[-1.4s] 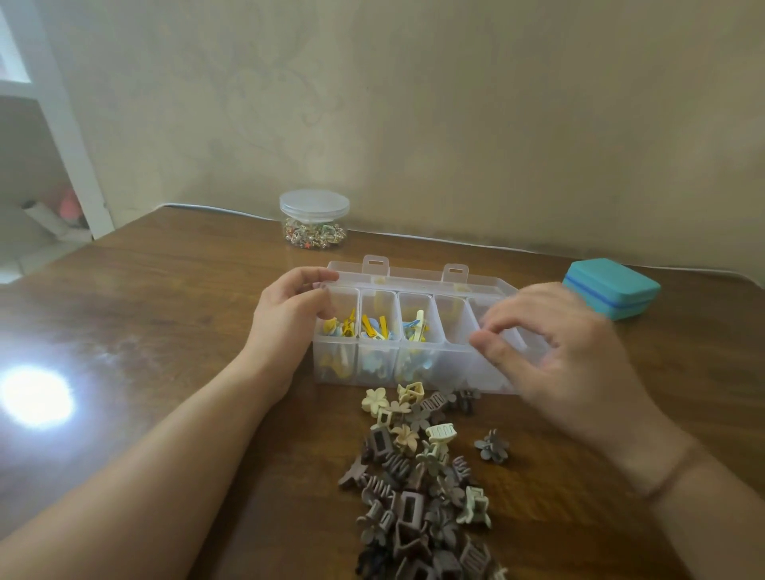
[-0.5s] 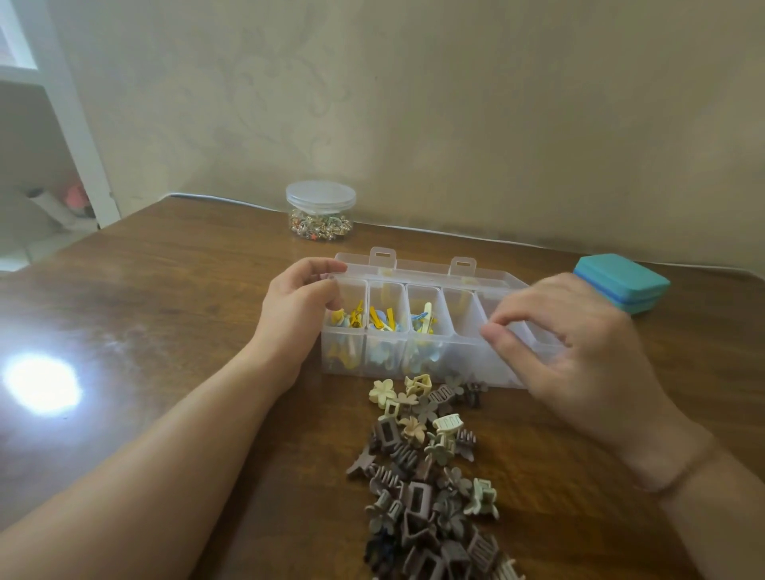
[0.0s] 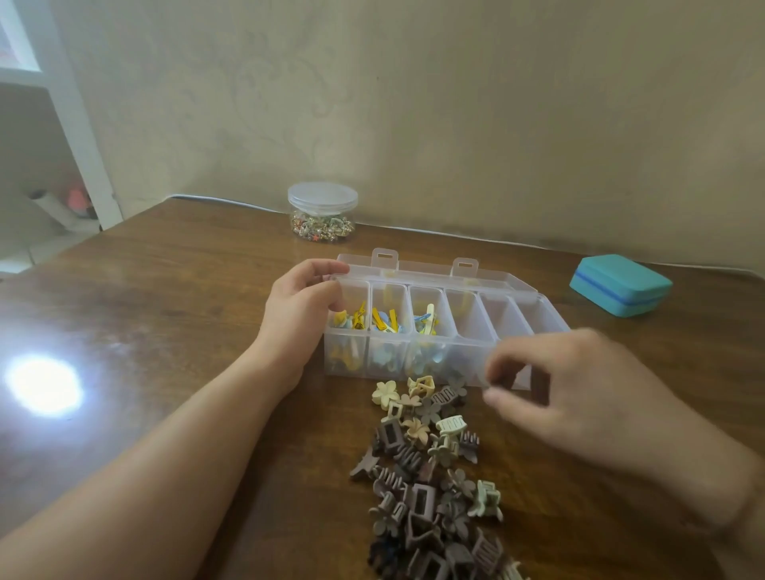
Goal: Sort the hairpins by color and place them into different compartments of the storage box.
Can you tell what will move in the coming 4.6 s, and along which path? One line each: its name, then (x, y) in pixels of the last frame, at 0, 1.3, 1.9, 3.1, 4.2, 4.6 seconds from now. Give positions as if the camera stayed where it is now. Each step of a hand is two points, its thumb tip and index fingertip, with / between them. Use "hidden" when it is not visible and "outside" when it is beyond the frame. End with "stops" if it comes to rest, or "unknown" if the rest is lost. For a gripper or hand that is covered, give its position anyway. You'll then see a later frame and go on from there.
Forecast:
taupe ribbed hair clip: (445, 396) (445, 396) (491, 278) hidden hidden hidden
cream ribbed hair clip: (452, 425) (452, 425) (452, 425) (501, 329) hidden hidden
olive beige hair clip: (443, 448) (443, 448) (443, 448) (443, 448) (502, 352) (521, 320)
right hand: (479, 395)/(491, 390) (474, 313)/(465, 317) (491, 290)/(500, 280) (502, 326)/(509, 337) (440, 458)/(419, 433) (526, 319)/(524, 315)

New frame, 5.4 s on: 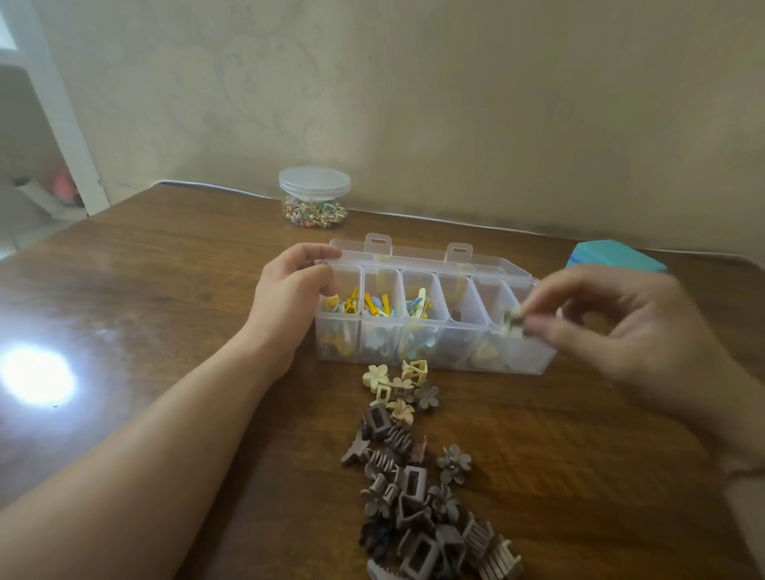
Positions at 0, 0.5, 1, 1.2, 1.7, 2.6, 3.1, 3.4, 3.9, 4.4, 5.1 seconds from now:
brown flower hair clip: (454, 463) (449, 467) (471, 421) (527, 284) hidden hidden hidden hidden hidden hidden hidden
gray flower hair clip: (427, 396) (427, 396) (427, 396) (427, 396) (426, 396) (423, 396) (502, 289) hidden hidden hidden hidden
peach flower hair clip: (402, 411) (402, 411) (402, 411) (402, 411) (402, 411) (402, 411) (402, 411) (402, 411) (425, 379) hidden hidden
beige flower hair clip: (402, 386) (402, 386) (402, 386) (402, 386) (402, 386) (402, 386) (402, 386) (402, 386) (402, 386) (402, 386) (434, 336)
right hand: (521, 329)/(523, 322) (458, 478)/(427, 447) (477, 434)/(451, 403) (517, 301)/(523, 286) (427, 455)/(401, 439) (429, 395)/(425, 373) (503, 291)/(516, 287) (509, 284)/(509, 285) (432, 387)/(425, 363) (491, 299)/(484, 290) (449, 330)/(447, 321)

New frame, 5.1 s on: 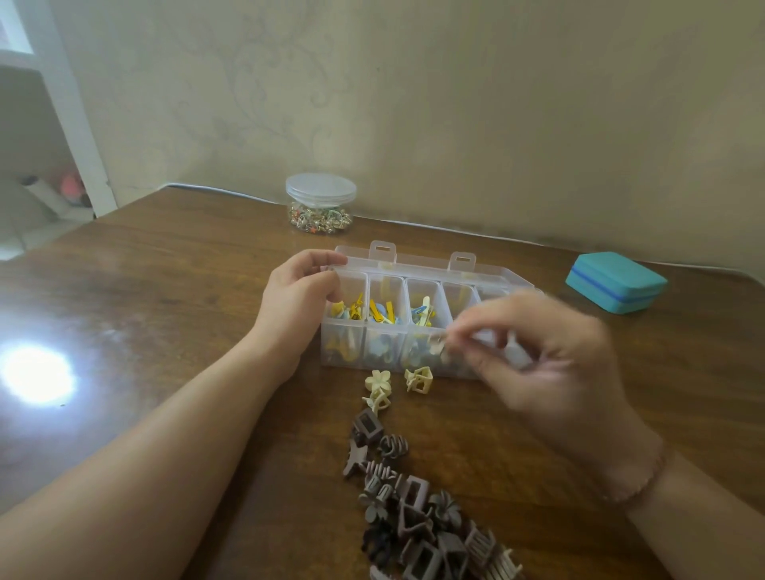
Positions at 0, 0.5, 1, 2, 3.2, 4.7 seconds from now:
yellow square hair clip: (418, 379) (418, 379) (447, 339) (456, 310) stops
cream square hair clip: (377, 401) (377, 401) (377, 401) (377, 401) (390, 416) hidden
left hand: (336, 299)/(356, 264) (337, 299)/(355, 264) (337, 297)/(356, 263) (338, 297)/(356, 263) (337, 299)/(356, 265) (307, 301)/(330, 266)
right hand: (453, 339)/(452, 330) (449, 335)/(440, 327) (455, 344)/(448, 329) (415, 405)/(363, 371) (396, 416)/(380, 398) (419, 434)/(382, 418)

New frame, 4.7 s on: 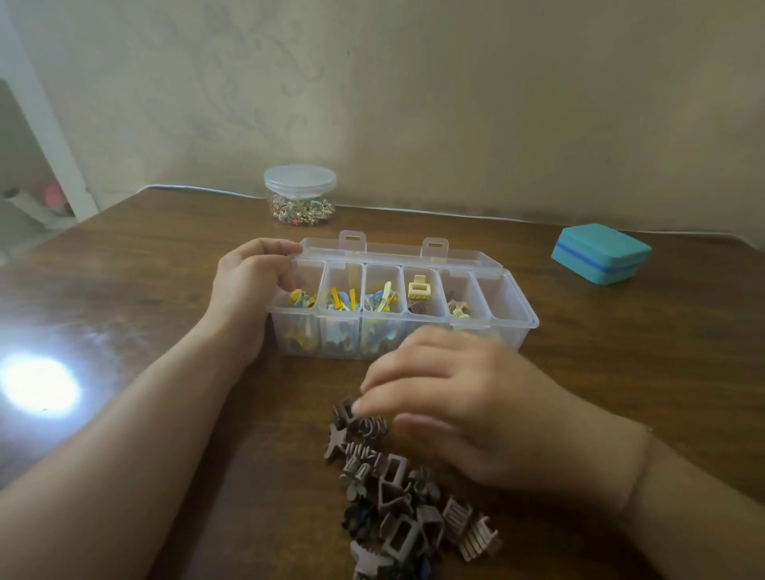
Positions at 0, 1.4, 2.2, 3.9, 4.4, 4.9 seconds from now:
beige comb hair clip: (478, 538) (478, 538) (478, 538) (478, 538) (478, 538) (497, 458)
right hand: (396, 412)/(359, 399) (411, 390)/(384, 375) (357, 487)/(304, 451) (439, 364)/(417, 347) unknown

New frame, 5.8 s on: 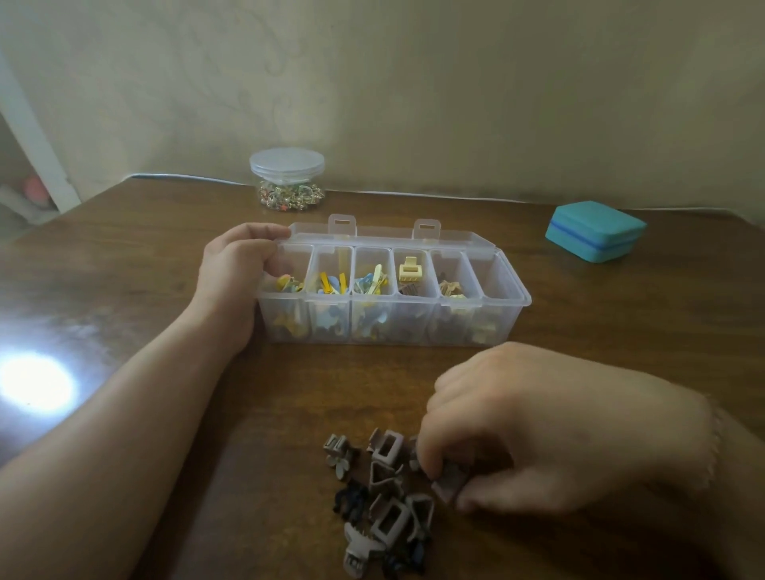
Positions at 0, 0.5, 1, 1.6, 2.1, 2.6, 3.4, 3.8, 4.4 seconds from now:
brown comb hair clip: (449, 483) (488, 282) hidden hidden hidden hidden hidden hidden hidden
gray-brown flower hair clip: (414, 453) (414, 453) (439, 419) hidden hidden hidden hidden hidden hidden
mauve square hair clip: (387, 447) (387, 447) (387, 447) (387, 447) (449, 275) (449, 288) stops
gray angular hair clip: (420, 513) (420, 513) (420, 513) (420, 513) (420, 513) (458, 383) (500, 242) hidden hidden
right hand: (450, 504)/(423, 475) (496, 268)/(489, 257) (433, 445)/(403, 428) (430, 364)/(411, 338) (446, 298)/(446, 277) (403, 481)/(364, 454) (495, 251)/(498, 239) unknown

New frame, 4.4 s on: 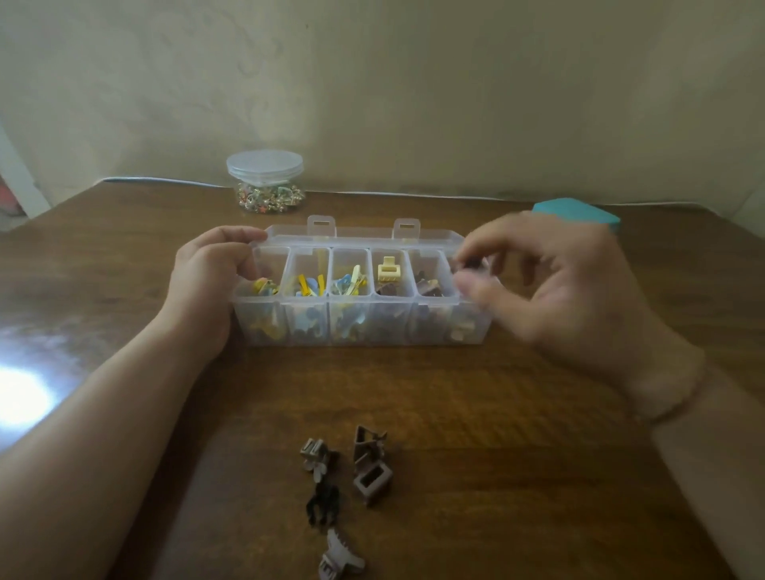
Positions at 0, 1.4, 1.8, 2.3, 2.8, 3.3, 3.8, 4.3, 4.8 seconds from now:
taupe square hair clip: (373, 480) (373, 480) (379, 336) hidden hidden hidden hidden hidden hidden
light gray claw hair clip: (338, 555) (338, 555) (338, 555) (338, 555) (387, 377) hidden hidden hidden hidden

